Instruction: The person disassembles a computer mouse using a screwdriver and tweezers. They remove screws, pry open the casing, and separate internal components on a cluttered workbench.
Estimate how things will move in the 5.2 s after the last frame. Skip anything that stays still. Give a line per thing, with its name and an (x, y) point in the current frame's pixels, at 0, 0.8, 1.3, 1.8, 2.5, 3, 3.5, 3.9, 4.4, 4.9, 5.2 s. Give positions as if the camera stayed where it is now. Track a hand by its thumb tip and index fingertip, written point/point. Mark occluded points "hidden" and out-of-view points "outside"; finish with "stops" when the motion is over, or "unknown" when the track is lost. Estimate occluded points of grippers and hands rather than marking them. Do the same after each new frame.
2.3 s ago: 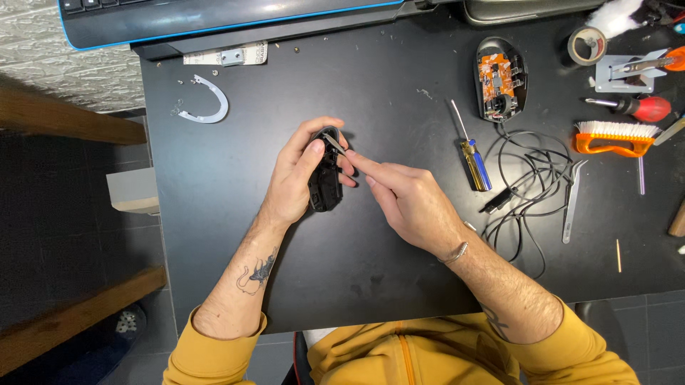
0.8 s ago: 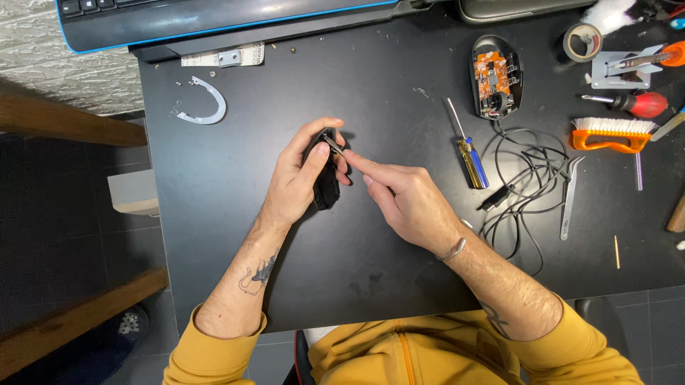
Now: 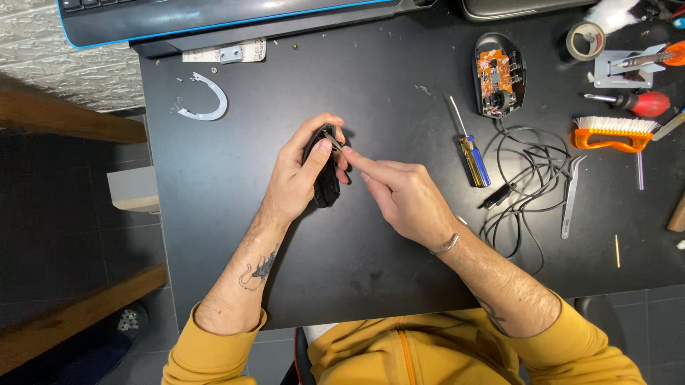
black mouse top shell: (325, 168) (310, 155) (343, 163) (343, 160) (348, 172) (346, 167) (349, 173) (349, 168) (354, 169) stops
red-handled flat screwdriver: (350, 158) (361, 164) (385, 173) (392, 176) (397, 200) (392, 186) (413, 159) (409, 158) (406, 156) stops
left hand: (326, 139)/(343, 122) (286, 120)/(318, 107) (303, 144)/(338, 117) (309, 148)/(326, 106) (344, 201)/(337, 113) (335, 184)/(332, 108) (333, 155)/(348, 122) (357, 170)/(368, 129) (368, 178)/(358, 139) (369, 171)/(359, 135) (372, 174)/(360, 137)
right hand: (370, 173)/(346, 152) (369, 176)/(351, 152) (336, 209)/(358, 165) (350, 195)/(361, 154) (350, 210)/(358, 167) (348, 204)/(355, 158) (383, 159)/(380, 149) (378, 163)/(374, 158) (374, 158)/(372, 155) stops

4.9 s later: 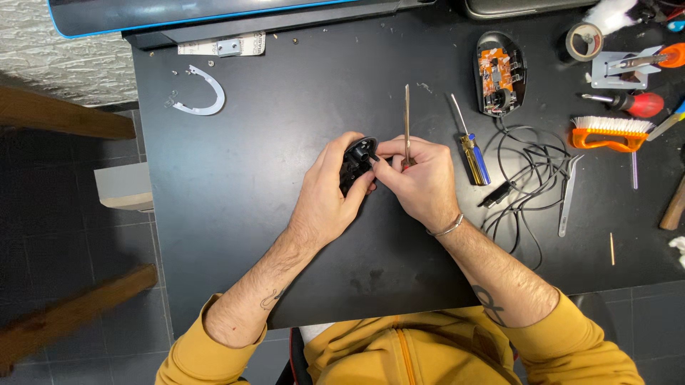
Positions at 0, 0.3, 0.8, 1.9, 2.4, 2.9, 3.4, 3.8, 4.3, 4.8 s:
black mouse top shell: (356, 166) (356, 166) (353, 162) (355, 160) (348, 142) (359, 142) (356, 146) (353, 155) stops
red-handled flat screwdriver: (408, 153) (406, 152) (403, 149) (419, 142) (402, 152) (404, 149) (404, 152) (386, 160) (383, 166) (386, 160)
left hand: (371, 169)/(362, 133) (374, 172)/(363, 134) (368, 169)/(356, 128) (336, 151)/(351, 111) (325, 144)/(323, 108) (339, 149)/(333, 109) (327, 145)/(327, 120) (327, 146)/(328, 123) (328, 151)/(332, 124) (330, 153)/(333, 123)
right hand: (374, 157)/(374, 152) (374, 158)/(372, 152) (377, 155)/(370, 147) (388, 149)/(382, 145) (367, 164)/(371, 154) (377, 151)/(365, 149) (375, 153)/(376, 154) (358, 166)/(375, 175) (355, 163)/(379, 191) (357, 163)/(385, 190)

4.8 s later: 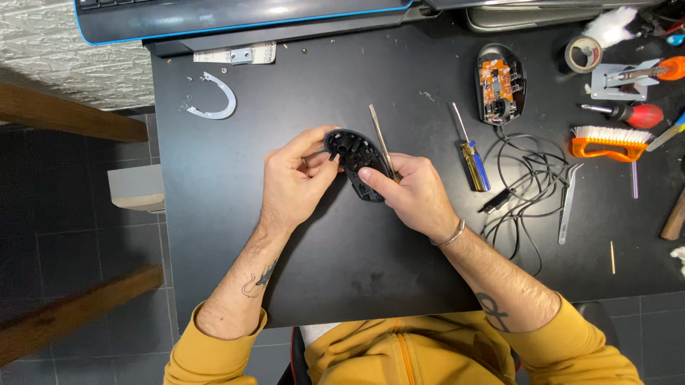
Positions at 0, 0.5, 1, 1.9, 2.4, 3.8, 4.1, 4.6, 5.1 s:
red-handled flat screwdriver: (390, 166) (396, 165) (398, 164) (399, 163) (397, 170) (405, 169) (403, 167) (402, 164) (423, 151)
left hand: (336, 158)/(340, 130) (339, 156)/(343, 129) (335, 149)/(342, 126) (343, 157)/(355, 128) (337, 159)/(348, 129) (337, 164)/(353, 130) (334, 164)/(348, 127) (359, 166)/(363, 132) (350, 158)/(363, 129)
right hand: (362, 168)/(389, 194) (364, 170)/(388, 191) (382, 152)/(392, 190) (377, 158)/(369, 162) (369, 176)/(382, 193) (373, 174)/(390, 193) (372, 175)/(388, 196) (372, 166)/(388, 189) (382, 168)/(386, 145)

